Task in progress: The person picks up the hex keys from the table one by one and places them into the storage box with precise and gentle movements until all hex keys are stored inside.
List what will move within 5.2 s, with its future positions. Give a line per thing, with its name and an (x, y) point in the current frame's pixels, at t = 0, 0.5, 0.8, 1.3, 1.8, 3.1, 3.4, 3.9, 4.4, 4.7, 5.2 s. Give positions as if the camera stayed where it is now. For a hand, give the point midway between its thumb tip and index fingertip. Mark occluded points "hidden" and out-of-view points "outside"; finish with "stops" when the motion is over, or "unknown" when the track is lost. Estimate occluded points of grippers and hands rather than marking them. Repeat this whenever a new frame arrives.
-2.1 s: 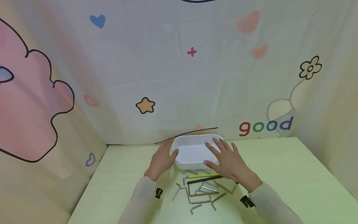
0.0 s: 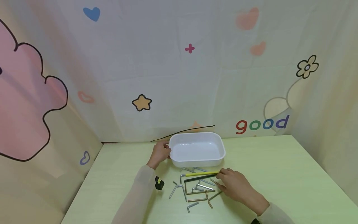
small brass hex key: (214, 182) (216, 182) (216, 182) (216, 182) hidden (208, 155) (205, 149) (201, 142) (199, 138) stops
right hand: (217, 178) (220, 180) (220, 180) (220, 177) (218, 173) (214, 153) (211, 148) (207, 141) (204, 137) stops

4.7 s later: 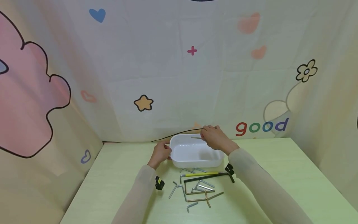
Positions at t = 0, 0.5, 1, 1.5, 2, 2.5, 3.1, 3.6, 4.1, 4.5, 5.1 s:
small brass hex key: (199, 138) (197, 139) (196, 142) (197, 154) stops
right hand: (203, 137) (202, 138) (201, 140) (199, 143) (195, 142) (194, 144) (197, 153) (201, 162) (204, 174) (208, 182) (212, 187)

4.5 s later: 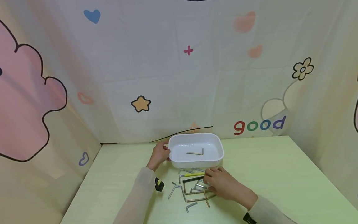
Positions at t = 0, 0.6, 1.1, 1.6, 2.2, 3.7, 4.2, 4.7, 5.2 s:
small brass hex key: (211, 197) (211, 197) (211, 196) (211, 193) (210, 184) (204, 149) (201, 141) (197, 139) (196, 140)
right hand: (207, 182) (211, 187) (212, 189) (212, 186) (213, 178) (207, 147) (205, 140) (201, 138) (200, 139)

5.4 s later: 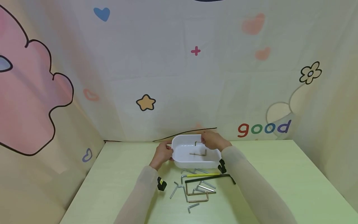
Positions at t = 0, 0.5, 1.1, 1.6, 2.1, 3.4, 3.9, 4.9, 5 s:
small brass hex key: (200, 142) (200, 151) stops
right hand: (204, 140) (201, 140) (199, 141) (200, 147) (202, 153) (207, 173) (210, 175) (213, 174) (213, 173)

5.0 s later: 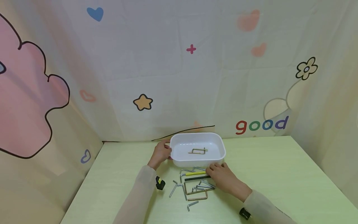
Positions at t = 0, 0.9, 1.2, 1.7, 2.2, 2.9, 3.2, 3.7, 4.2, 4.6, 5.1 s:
large black hex key: (208, 177) (207, 171) (207, 167) (205, 157) (204, 145) (202, 139) (201, 138) (199, 142) (199, 146) stops
right hand: (211, 171) (212, 166) (212, 163) (210, 154) (207, 143) (204, 137) (202, 136) (200, 140) (199, 142) stops

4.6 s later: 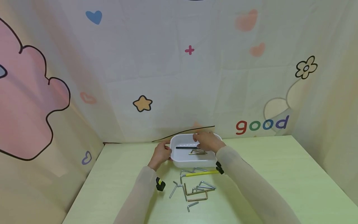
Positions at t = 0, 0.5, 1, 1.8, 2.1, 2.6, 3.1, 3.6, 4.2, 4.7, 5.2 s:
right hand: (197, 143) (198, 144) (196, 150) (197, 163) (196, 169) (200, 172) (200, 170) (201, 170) (200, 170) (200, 173) (203, 164)

